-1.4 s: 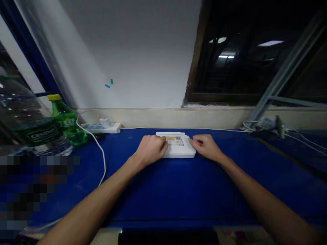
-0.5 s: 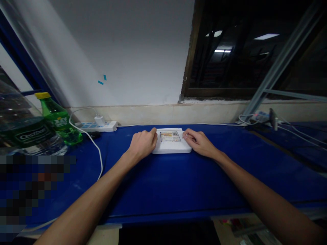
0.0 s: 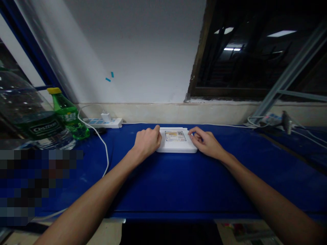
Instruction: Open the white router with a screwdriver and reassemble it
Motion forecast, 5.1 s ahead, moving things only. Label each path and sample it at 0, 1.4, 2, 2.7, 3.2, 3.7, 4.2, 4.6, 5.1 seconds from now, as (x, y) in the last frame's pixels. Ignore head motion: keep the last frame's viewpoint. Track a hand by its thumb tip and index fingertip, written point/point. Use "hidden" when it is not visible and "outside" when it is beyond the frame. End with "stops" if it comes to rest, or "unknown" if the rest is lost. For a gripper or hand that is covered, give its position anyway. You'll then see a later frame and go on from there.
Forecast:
white router: (176, 140) (176, 142) (175, 131) (181, 147) (183, 149) (180, 153) (175, 148) (174, 148) (172, 145)
purple-handled screwdriver: (196, 136) (201, 139) (202, 137) (197, 130) (183, 139) (171, 146) (183, 142) (184, 145) (186, 138)
left hand: (158, 133)/(157, 132) (191, 155)/(197, 134) (176, 131)/(172, 101) (169, 165)/(166, 129) (166, 168)/(169, 134) (166, 163)/(167, 143) (169, 159)/(167, 143) (169, 158)/(171, 142) (173, 163)/(165, 150)
right hand: (191, 137)/(188, 135) (200, 142)/(196, 139) (201, 141)/(198, 139) (195, 132)/(193, 131) (183, 144)/(176, 141) (172, 152)/(166, 150) (175, 144)/(171, 141) (182, 149)/(163, 136) (184, 139)/(167, 125)

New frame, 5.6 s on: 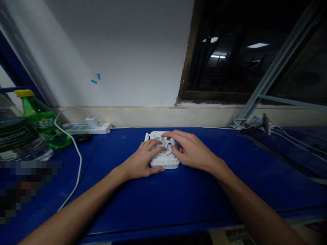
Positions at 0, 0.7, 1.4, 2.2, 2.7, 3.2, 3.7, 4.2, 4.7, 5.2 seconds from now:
purple-handled screwdriver: (177, 146) (176, 145) (177, 146) (177, 147) (179, 148) (178, 146) (179, 147) (179, 145) (179, 145) (182, 140)
left hand: (165, 171)/(169, 150) (157, 170)/(168, 150) (153, 169)/(167, 151) (156, 168)/(166, 151) (155, 157)/(166, 151) (159, 160)/(167, 151) stops
right hand: (172, 146)/(162, 136) (168, 144)/(161, 135) (171, 147)/(163, 138) (171, 148)/(164, 144) (175, 149)/(163, 138) (172, 147)/(164, 139) (176, 149)/(162, 136) (173, 146)/(164, 138) (175, 152)/(164, 135) (178, 143)/(172, 126)

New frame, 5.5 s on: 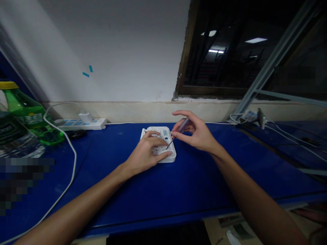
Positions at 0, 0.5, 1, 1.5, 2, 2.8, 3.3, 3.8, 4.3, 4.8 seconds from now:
white router: (159, 145) (159, 145) (159, 145) (155, 144) (151, 145) (152, 148) stops
purple-handled screwdriver: (179, 131) (198, 125) (201, 127) (194, 123) (173, 135) (175, 140) stops
tiny screw: (167, 148) (177, 147) (185, 146) (185, 146) hidden hidden hidden hidden hidden hidden
left hand: (170, 153)/(171, 146) (179, 143)/(180, 144) (180, 142)/(181, 137) (158, 161)/(169, 133) (168, 158)/(164, 136) (169, 162)/(166, 139) stops
right hand: (173, 134)/(172, 115) (192, 128)/(187, 115) (196, 130)/(190, 118) (186, 128)/(187, 111) (166, 142)/(164, 132) (169, 140)/(158, 131) (169, 141)/(158, 133) (168, 140)/(157, 132) (171, 144)/(158, 131) (172, 141)/(159, 131)

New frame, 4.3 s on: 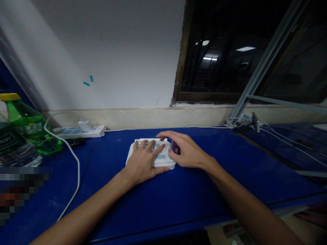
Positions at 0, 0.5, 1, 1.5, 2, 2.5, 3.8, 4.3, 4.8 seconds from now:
right hand: (170, 150)/(157, 137) (171, 147)/(158, 137) (172, 150)/(159, 138) (170, 146)/(160, 140) (171, 149)/(159, 137) (167, 146)/(160, 139) (172, 149)/(160, 135) (169, 147)/(160, 137) (168, 150)/(161, 132)

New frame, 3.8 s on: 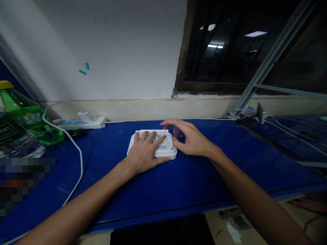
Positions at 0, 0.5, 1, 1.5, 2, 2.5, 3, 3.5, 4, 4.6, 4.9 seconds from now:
purple-handled screwdriver: (177, 136) (177, 136) (176, 135) (177, 134) (184, 125) (200, 118) (204, 117) (205, 117) (208, 115) stops
tiny screw: hidden hidden hidden hidden (172, 144) (179, 137) (185, 140) (191, 142) hidden hidden hidden
left hand: (169, 158)/(166, 136) (169, 159)/(166, 136) (169, 159)/(165, 136) (169, 158)/(166, 136) (177, 151)/(173, 138) (178, 136)/(179, 137) (180, 139)/(184, 140) (179, 139)/(190, 140) (180, 141)/(194, 139) (178, 143)/(185, 146) (179, 144)/(184, 145)
right hand: (174, 139)/(161, 125) (171, 138)/(162, 127) (170, 141)/(162, 122) (172, 140)/(166, 120) (176, 129)/(177, 108) (193, 121)/(194, 103) (197, 122)/(197, 107) (197, 122)/(197, 107) (201, 121)/(201, 105) stops

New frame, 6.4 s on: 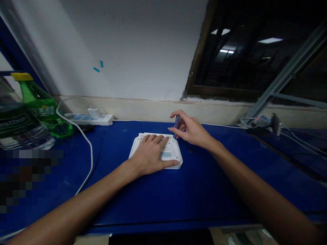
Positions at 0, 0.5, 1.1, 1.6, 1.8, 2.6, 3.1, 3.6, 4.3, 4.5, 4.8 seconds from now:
purple-handled screwdriver: (177, 125) (177, 128) (177, 132) (177, 131) (176, 130) (178, 130) stops
right hand: (170, 130)/(170, 119) (169, 132)/(172, 123) (173, 132)/(161, 120) (173, 131)/(164, 123) (172, 131)/(163, 121) (175, 133)/(165, 117) (173, 131)/(166, 123) (173, 130)/(166, 121) (174, 131)/(167, 121) (174, 133)/(167, 121) (176, 133)/(167, 122)

